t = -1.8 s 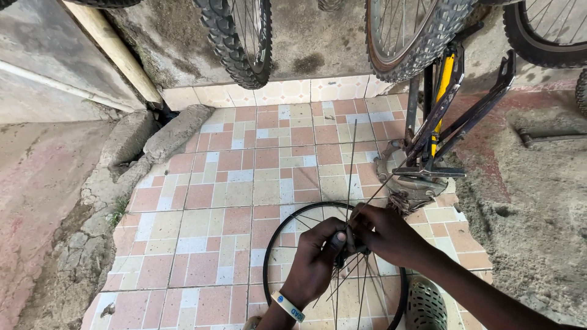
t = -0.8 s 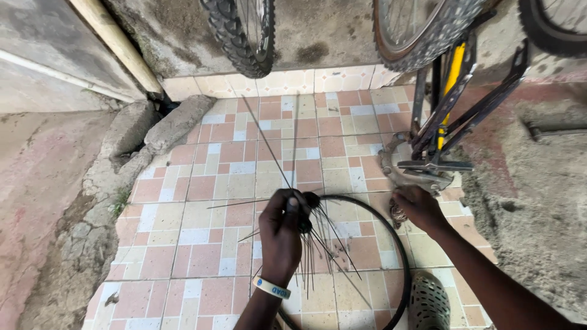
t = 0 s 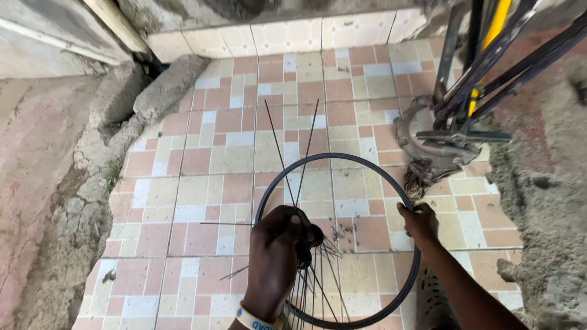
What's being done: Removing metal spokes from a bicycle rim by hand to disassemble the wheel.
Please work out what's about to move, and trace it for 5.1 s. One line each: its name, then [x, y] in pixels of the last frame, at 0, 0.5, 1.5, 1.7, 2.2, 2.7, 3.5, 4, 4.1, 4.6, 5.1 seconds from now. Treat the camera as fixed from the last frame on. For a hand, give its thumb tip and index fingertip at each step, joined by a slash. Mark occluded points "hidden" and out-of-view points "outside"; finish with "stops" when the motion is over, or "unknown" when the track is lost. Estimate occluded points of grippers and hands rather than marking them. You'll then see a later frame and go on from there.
black bicycle rim: [338, 240] [353, 297] hidden hidden hidden hidden hidden hidden hidden hidden hidden
black wheel hub with metal spokes: [305, 241] [285, 229] [345, 225] [360, 225] [354, 233] [348, 229] [338, 230] [330, 233] [329, 233] [332, 228] [335, 218]
left hand: [298, 218]/[306, 234] [275, 194]/[281, 206] [346, 186]/[354, 205] [364, 195]/[371, 202] [354, 200]/[366, 208] [349, 201]/[361, 208] [340, 203]/[354, 207] [327, 209]/[349, 208] [325, 209]/[347, 206] [333, 195]/[350, 201] [339, 187]/[356, 189]
right hand: [398, 204]/[408, 214] [470, 152]/[476, 156] [548, 157]/[516, 171] [553, 159]/[534, 181] outside/[551, 170] [581, 145]/[539, 168] [563, 144]/[527, 169] [539, 141]/[512, 164] [538, 142]/[512, 163] [539, 141]/[510, 164] [545, 140]/[506, 166]

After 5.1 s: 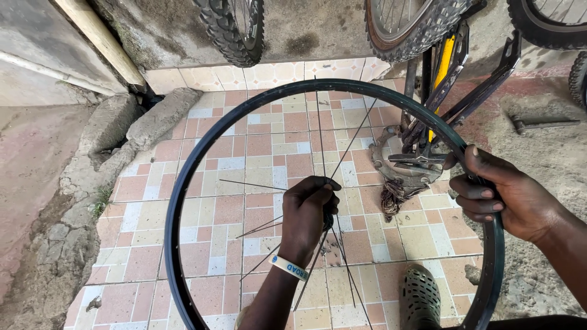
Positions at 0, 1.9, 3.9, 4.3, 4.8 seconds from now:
black bicycle rim: [335, 229] [314, 241] [304, 243] [288, 246] [283, 224]
black wheel hub with metal spokes: [325, 215] [333, 211] [323, 220] [308, 236] [308, 226]
left hand: [327, 190]/[341, 191] [329, 203]/[337, 206] [301, 205]/[301, 233] [286, 220]/[282, 248] [287, 219]/[279, 245]

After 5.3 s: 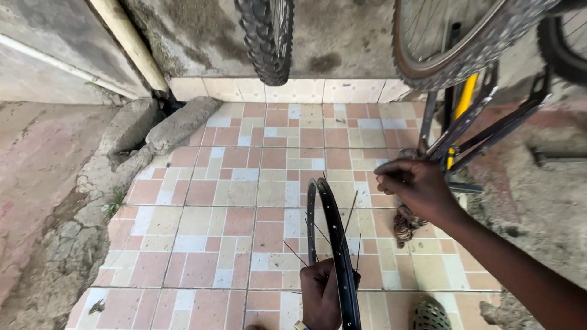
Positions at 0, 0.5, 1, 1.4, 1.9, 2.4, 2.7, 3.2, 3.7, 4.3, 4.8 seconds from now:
black bicycle rim: [335, 257] [348, 265] [336, 266] [341, 265] [345, 269] [341, 274] [345, 276] [346, 278] [343, 276] stops
black wheel hub with metal spokes: [339, 280] [348, 285] [339, 281] [341, 281] [342, 284] stops
small metal spoke nipple: [377, 176] [382, 202] [380, 199] [384, 198] [384, 200] [386, 205] [388, 208] [391, 207] [392, 207] [392, 202] [401, 208]
left hand: [345, 261]/[345, 291] [356, 263]/[365, 292] [349, 260]/[335, 293] [351, 258]/[337, 292] [351, 263]/[337, 295] [351, 267]/[337, 298] [352, 268]/[338, 300] [355, 270]/[338, 303] [352, 269]/[337, 302] [354, 265]/[337, 297] [357, 268]/[338, 300]
right hand: [379, 179]/[377, 174] [392, 196]/[378, 202] [390, 196]/[376, 200] [393, 193]/[380, 200] [393, 195]/[380, 201] [393, 201]/[380, 203] [396, 205]/[384, 207] [401, 204]/[389, 203] [402, 203]/[385, 206] [400, 198]/[386, 200] [383, 204]/[422, 220]

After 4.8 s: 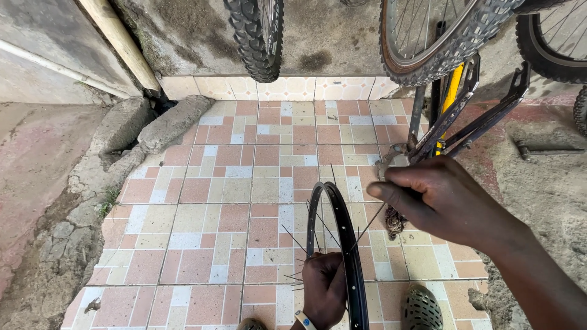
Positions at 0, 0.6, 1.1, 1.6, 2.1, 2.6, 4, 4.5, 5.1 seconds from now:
black bicycle rim: [337, 258] [342, 258] [337, 261] [342, 264] [328, 263] [310, 234] [318, 261] [320, 266] [306, 266]
black wheel hub with metal spokes: [338, 273] [338, 272] [338, 273] [337, 275] [338, 266] [324, 243] [318, 249] [310, 247] [306, 250]
small metal spoke nipple: [390, 192] [386, 191] [388, 191] [387, 193] [356, 187] [332, 174] [313, 143] [276, 145] [271, 145]
small metal spoke nipple: hidden hidden hidden hidden hidden hidden [376, 276] [361, 274] [360, 274]
left hand: [350, 254]/[333, 285] [350, 251]/[334, 282] [349, 253]/[333, 284] [350, 255]/[332, 285] [333, 251]/[335, 278] [320, 245]/[328, 248] [314, 222]/[309, 247] [297, 222]/[294, 246] [294, 226]/[295, 249]
right hand: [373, 190]/[409, 204] [375, 188]/[395, 190] [381, 186]/[388, 190] [372, 185]/[395, 194] [360, 177]/[375, 197] [340, 289]/[346, 288] [381, 280]/[376, 274] [380, 284]/[365, 272] [377, 291]/[365, 273]

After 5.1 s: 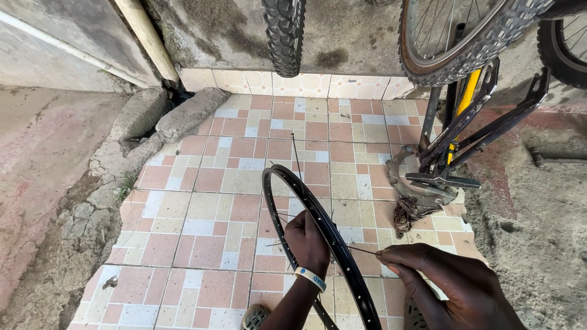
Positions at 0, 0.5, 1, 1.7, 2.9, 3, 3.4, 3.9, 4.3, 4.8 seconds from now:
black bicycle rim: [321, 251] [325, 249] [323, 253] [327, 251] [340, 248] [337, 242] [336, 219] [339, 230] [349, 233] [355, 234]
black wheel hub with metal spokes: [321, 236] [323, 238] [321, 239] [321, 236] [325, 231] [328, 228] [329, 233] [328, 239] [349, 246] [349, 249]
small metal spoke nipple: [293, 135] [302, 136] [297, 136] [299, 134] [298, 127] [292, 125] [274, 132] [282, 131] [276, 142] [293, 133]
small metal spoke nipple: [378, 254] [395, 262] [399, 250] [391, 241] [401, 205] [401, 197] [401, 167] [405, 155] [407, 138] hidden
left hand: [310, 213]/[311, 234] [313, 218]/[312, 238] [308, 219]/[310, 239] [309, 217]/[311, 236] [321, 210]/[317, 224] [325, 212]/[324, 220] [330, 229]/[338, 217] [327, 222]/[337, 216] [344, 228]/[353, 225] [349, 225]/[355, 226]
right hand: [394, 269]/[383, 253] [386, 269]/[401, 269] [407, 241]/[421, 266] [393, 241]/[400, 242] [416, 237]/[421, 235] [366, 267]/[364, 266] [358, 270]/[364, 279] [409, 221]/[422, 211] [414, 196]/[423, 167] [389, 210]/[396, 200]

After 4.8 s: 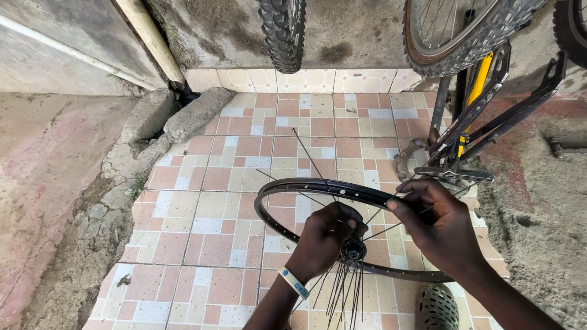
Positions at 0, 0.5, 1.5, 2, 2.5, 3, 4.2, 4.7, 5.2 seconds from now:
black bicycle rim: [358, 230] [361, 199] [388, 211] [379, 216] [358, 230] [343, 220] [349, 219] [315, 211] [326, 211]
black wheel hub with metal spokes: [352, 246] [402, 257] [405, 250] [398, 247] [374, 262] [358, 258] [342, 255] [329, 245] [324, 239]
small metal spoke nipple: [293, 130] [313, 135] [347, 142] [335, 150] [313, 168] [294, 169] [294, 147] [267, 152] [244, 163]
small metal spoke nipple: hidden hidden [422, 135] [410, 141] [372, 161] [366, 160] [385, 155] [362, 144] [340, 136]
left hand: [352, 221]/[358, 222] [391, 274]/[384, 264] [357, 260]/[354, 263] [357, 227]/[363, 214] [366, 237]/[366, 234] [369, 239]/[369, 243] [357, 230]/[359, 231] [343, 223]/[346, 221] [332, 215]/[333, 213]
right hand: [393, 206]/[400, 195] [419, 189]/[422, 174] [422, 192]/[429, 175] [404, 208]/[418, 173] [377, 216]/[377, 188] [379, 215]/[365, 180] [382, 216]/[381, 168] [351, 287]/[332, 258] outside

